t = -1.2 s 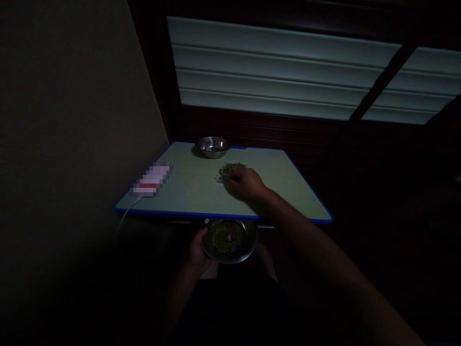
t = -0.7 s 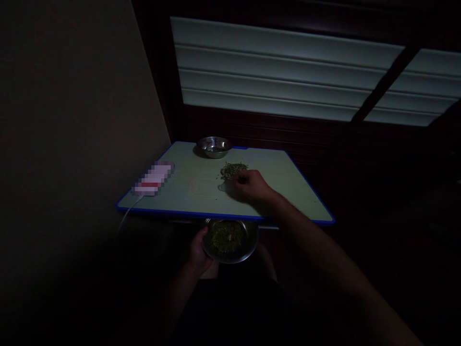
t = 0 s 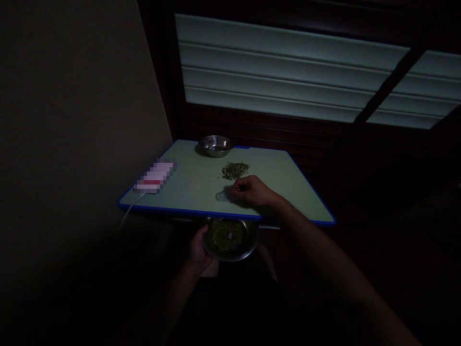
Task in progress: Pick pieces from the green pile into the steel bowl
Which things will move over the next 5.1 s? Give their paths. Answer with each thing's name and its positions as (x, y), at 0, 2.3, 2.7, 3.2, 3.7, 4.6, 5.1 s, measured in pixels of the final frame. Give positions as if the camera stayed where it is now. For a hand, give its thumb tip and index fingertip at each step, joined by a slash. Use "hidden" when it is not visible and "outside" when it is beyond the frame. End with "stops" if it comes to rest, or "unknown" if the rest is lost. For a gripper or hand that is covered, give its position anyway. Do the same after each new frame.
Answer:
small clear plastic scraper: (225, 194) (255, 182) (247, 182) (242, 184) (234, 185) (213, 181) (208, 181)
right hand: (230, 194)/(235, 196) (257, 187)/(259, 182) (251, 188)/(253, 182) (245, 190)/(248, 185) (237, 190)/(240, 185) (215, 186)/(219, 181) (210, 184)/(214, 179)

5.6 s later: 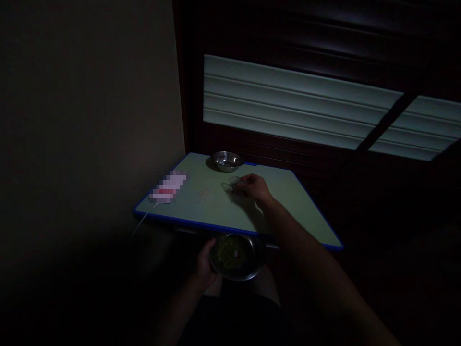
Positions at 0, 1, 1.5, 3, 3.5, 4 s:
small clear plastic scraper: (230, 193) (253, 190) (253, 191) (255, 193) (259, 195) (255, 197)

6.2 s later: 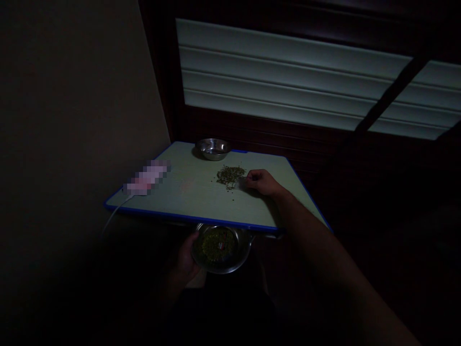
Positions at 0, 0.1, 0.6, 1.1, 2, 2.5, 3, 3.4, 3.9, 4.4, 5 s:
small clear plastic scraper: (241, 183) (241, 183) (241, 183) (235, 188) (232, 189) (241, 180) (239, 181) (238, 181) (240, 182) (240, 182) (236, 184)
right hand: (244, 184)/(249, 184) (244, 184)/(249, 184) (243, 186)/(248, 185) (240, 188)/(246, 188) (237, 190)/(239, 189) (244, 179)/(247, 181) (244, 181)/(246, 182) (244, 181)/(246, 182) (243, 182)/(247, 183) (243, 183)/(247, 184) (241, 185)/(245, 186)

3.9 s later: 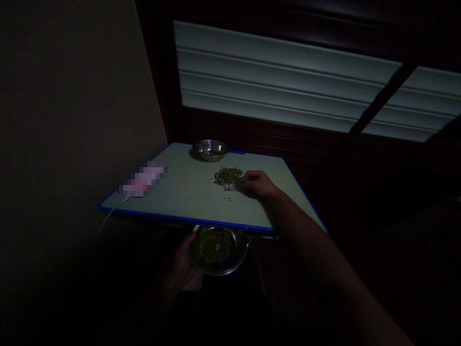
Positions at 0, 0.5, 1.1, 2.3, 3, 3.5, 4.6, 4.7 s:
small clear plastic scraper: (238, 183) (238, 183) (233, 185) (236, 183) (234, 184) (231, 187) (214, 211) (214, 212)
right hand: (241, 183)/(244, 184) (240, 184)/(244, 185) (238, 186)/(243, 187) (237, 185)/(241, 186) (237, 186)/(240, 186) (235, 190)/(238, 189) (220, 216)/(228, 215) (219, 218)/(227, 216)

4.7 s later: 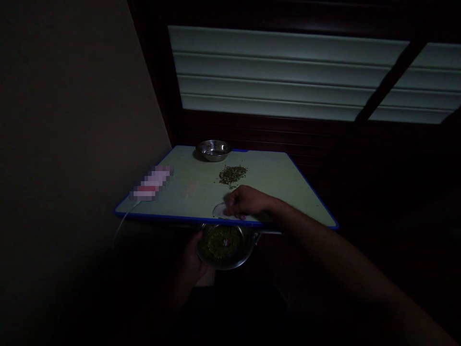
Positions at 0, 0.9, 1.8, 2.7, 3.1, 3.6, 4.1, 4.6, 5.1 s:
small clear plastic scraper: (221, 210) (225, 183) (239, 179) (234, 182) (234, 182) (233, 185) (233, 184) (236, 181) (238, 181)
right hand: (226, 216)/(234, 214) (233, 189)/(239, 186) (242, 182)/(242, 179) (240, 185)/(238, 181) (239, 184)/(237, 181) (239, 186)/(238, 183) (239, 185)/(239, 182) (241, 184)/(240, 182) (242, 182)/(242, 180)

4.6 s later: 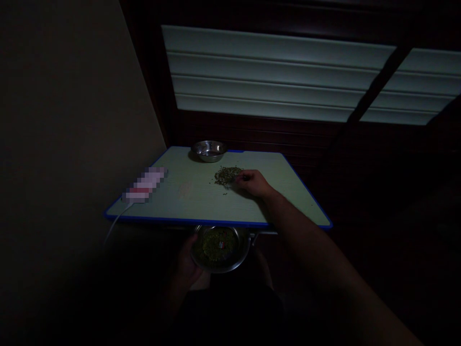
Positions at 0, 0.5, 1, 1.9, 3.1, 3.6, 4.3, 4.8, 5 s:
small clear plastic scraper: (232, 182) (233, 181) (233, 182) (230, 185) (215, 212) (220, 195) (241, 180) (237, 183) (237, 183)
right hand: (236, 184)/(236, 183) (238, 183)/(237, 181) (238, 183)/(237, 181) (236, 186)/(237, 185) (225, 215)/(226, 213) (229, 201)/(231, 198) (245, 182)/(246, 180) (241, 185)/(243, 183) (242, 185)/(244, 183)

